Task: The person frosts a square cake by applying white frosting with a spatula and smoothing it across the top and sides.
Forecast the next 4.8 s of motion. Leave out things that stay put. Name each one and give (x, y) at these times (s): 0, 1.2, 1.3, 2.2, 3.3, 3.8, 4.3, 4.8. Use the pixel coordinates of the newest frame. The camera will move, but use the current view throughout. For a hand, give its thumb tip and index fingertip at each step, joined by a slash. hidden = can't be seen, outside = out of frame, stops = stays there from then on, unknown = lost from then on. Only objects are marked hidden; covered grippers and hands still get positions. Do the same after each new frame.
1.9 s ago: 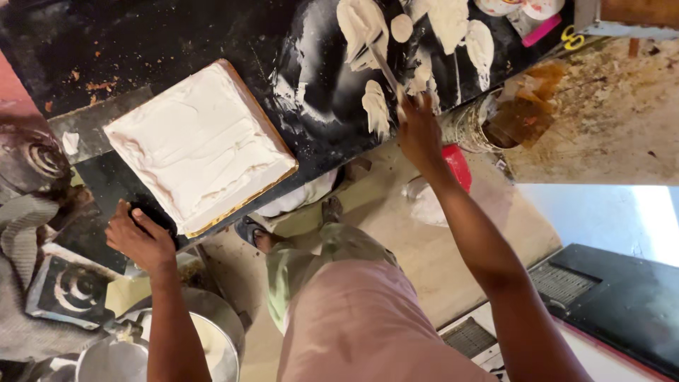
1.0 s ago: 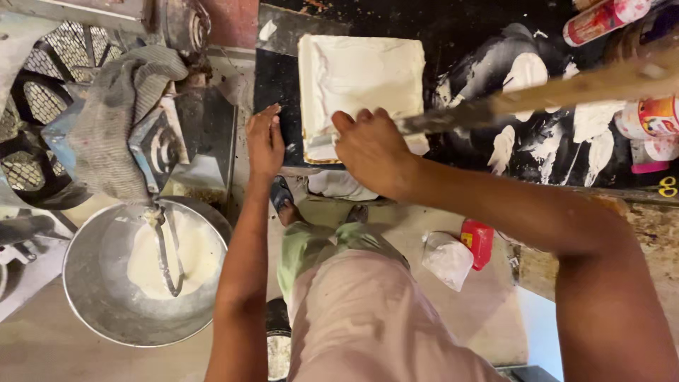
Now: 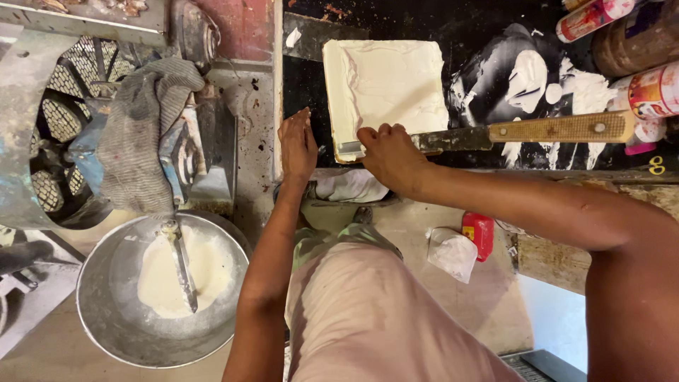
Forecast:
long metal spatula with wooden handle: (451, 139) (432, 94) (433, 89) (530, 145) (527, 115) (498, 145) (470, 145) (514, 203)
left hand: (307, 126)/(308, 109) (298, 134)/(300, 122) (296, 139)/(297, 127) (306, 128)/(299, 112) (478, 166)/(473, 175) (442, 185)/(440, 193) (434, 183)/(425, 185) (438, 203)/(439, 195)
right hand: (391, 167)/(390, 159) (382, 159)/(392, 153) (390, 158)/(399, 151) (533, 157)/(533, 142) (496, 151)/(490, 145) (551, 117)/(544, 109) (551, 144)/(558, 135) (513, 202)/(532, 192)

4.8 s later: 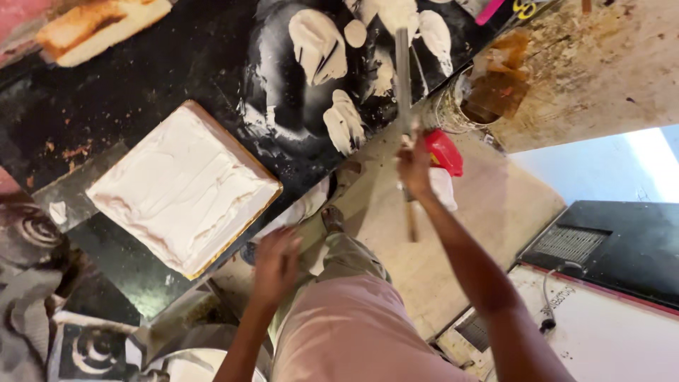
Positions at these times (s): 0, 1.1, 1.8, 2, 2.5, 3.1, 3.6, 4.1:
long metal spatula with wooden handle: (406, 143) (436, 97) (377, 103) (374, 116) (339, 140) (335, 138) (305, 152) (302, 153)
left hand: (297, 244)/(295, 234) (117, 298)/(86, 300) (345, 175)/(344, 164) (338, 194)/(336, 187) (309, 222)/(300, 211) (101, 241)/(113, 239) (103, 184)/(108, 185) (105, 179)/(106, 179)
right hand: (403, 144)/(415, 121) (429, 129)/(447, 95) (383, 79)/(386, 72) (414, 38)/(418, 35) (452, 27)/(443, 23) (320, 135)/(317, 139) (288, 161)/(292, 166) (295, 157)/(294, 163)

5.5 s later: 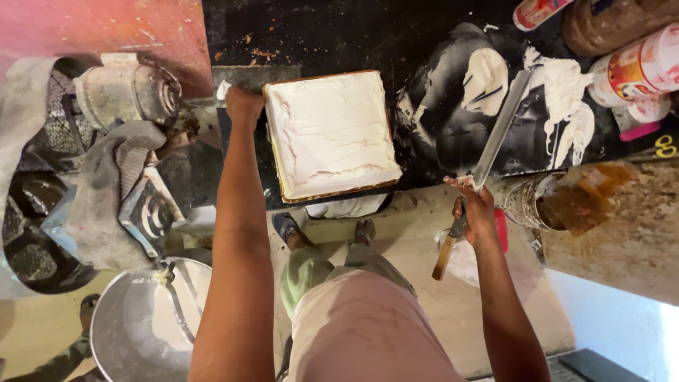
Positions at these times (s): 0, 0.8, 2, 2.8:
long metal spatula with wooden handle: (478, 178) (473, 157) (448, 179) (422, 193)
left hand: (264, 100)/(252, 98) (284, 190)/(274, 195) (251, 195)/(244, 185) (242, 152)/(264, 163)
right hand: (467, 183)/(460, 186) (458, 162)/(453, 163) (437, 182)/(431, 181) (417, 188)/(410, 197)

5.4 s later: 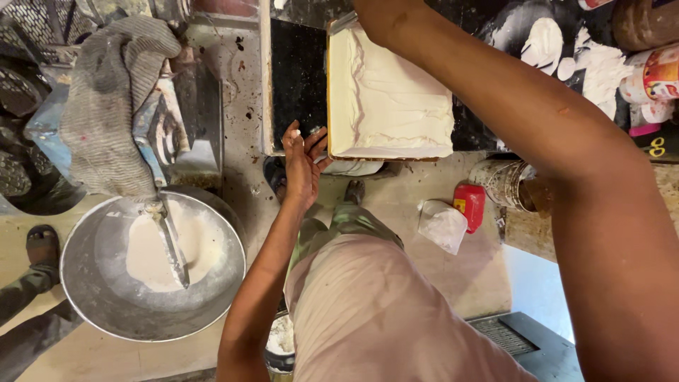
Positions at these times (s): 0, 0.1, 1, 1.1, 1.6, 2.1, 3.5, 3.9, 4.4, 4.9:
long metal spatula with wooden handle: hidden hidden (446, 51) (446, 61) (452, 92) (429, 81) (545, 131) (548, 148) (514, 107) (477, 116)
left hand: (294, 132)/(300, 121) (293, 133)/(299, 122) (291, 132)/(297, 119) (289, 131)/(297, 119) (287, 135)/(295, 123) (291, 136)/(299, 125) (284, 144)/(291, 135) (297, 142)/(294, 133) (299, 146)/(306, 129) (296, 141)/(306, 127)

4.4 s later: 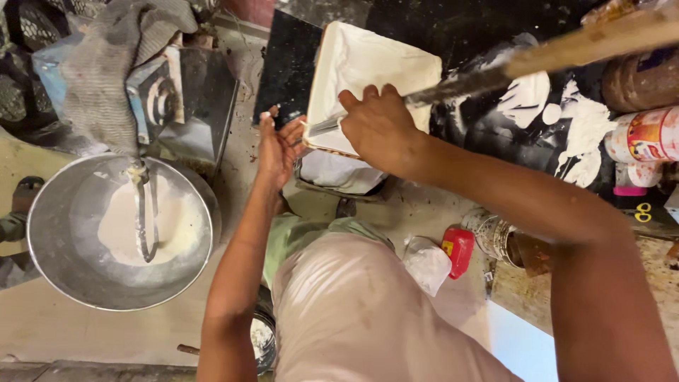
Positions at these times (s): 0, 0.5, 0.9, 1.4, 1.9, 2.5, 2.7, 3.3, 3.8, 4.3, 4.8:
long metal spatula with wooden handle: (451, 90) (418, 97) (420, 93) (416, 4) outside (406, 29) (405, 51) (374, 50) (430, 72) (549, 137) (442, 176)
left hand: (264, 116)/(278, 107) (264, 114)/(278, 105) (261, 112)/(275, 103) (260, 109)/(274, 102) (256, 104)/(269, 97) (254, 108)/(268, 101) (249, 109)/(265, 102) (246, 118)/(263, 108) (243, 121)/(258, 113) (260, 107)/(289, 122) (281, 131)/(301, 140)
right hand: (365, 135)/(365, 132) (339, 135)/(346, 132) (346, 131)/(347, 127) (348, 52)/(354, 54) (354, 4)/(356, 6) (336, 73)/(340, 72) (333, 101)/(333, 102) (335, 133)/(345, 129) (389, 147)/(400, 142) (486, 167)/(468, 165) (453, 145)/(454, 135)

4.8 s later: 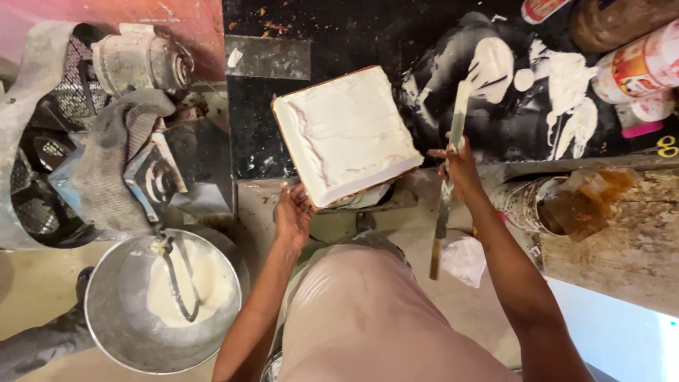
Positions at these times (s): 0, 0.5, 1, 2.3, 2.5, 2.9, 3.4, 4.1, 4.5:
long metal spatula with wooden handle: (449, 178) (423, 209) (411, 106) (498, 145) (517, 110) (488, 142) (407, 113) (357, 97) (353, 21)
square white-frosted cake on gold board: (347, 135) (333, 127) (323, 116) (330, 117) stops
left hand: (283, 187)/(303, 189) (241, 155)/(274, 160) (218, 157)/(237, 161) (221, 75)/(255, 92) (223, 86)/(256, 99) (216, 98)/(246, 106) (236, 94)/(271, 95) stops
right hand: (448, 146)/(447, 135) (428, 176)/(427, 168) (400, 70)/(394, 71) (491, 151)/(501, 129) (509, 118)/(515, 98) (470, 133)/(469, 137) (331, 161)/(328, 157) (298, 135)/(303, 130) (297, 69)/(303, 70)

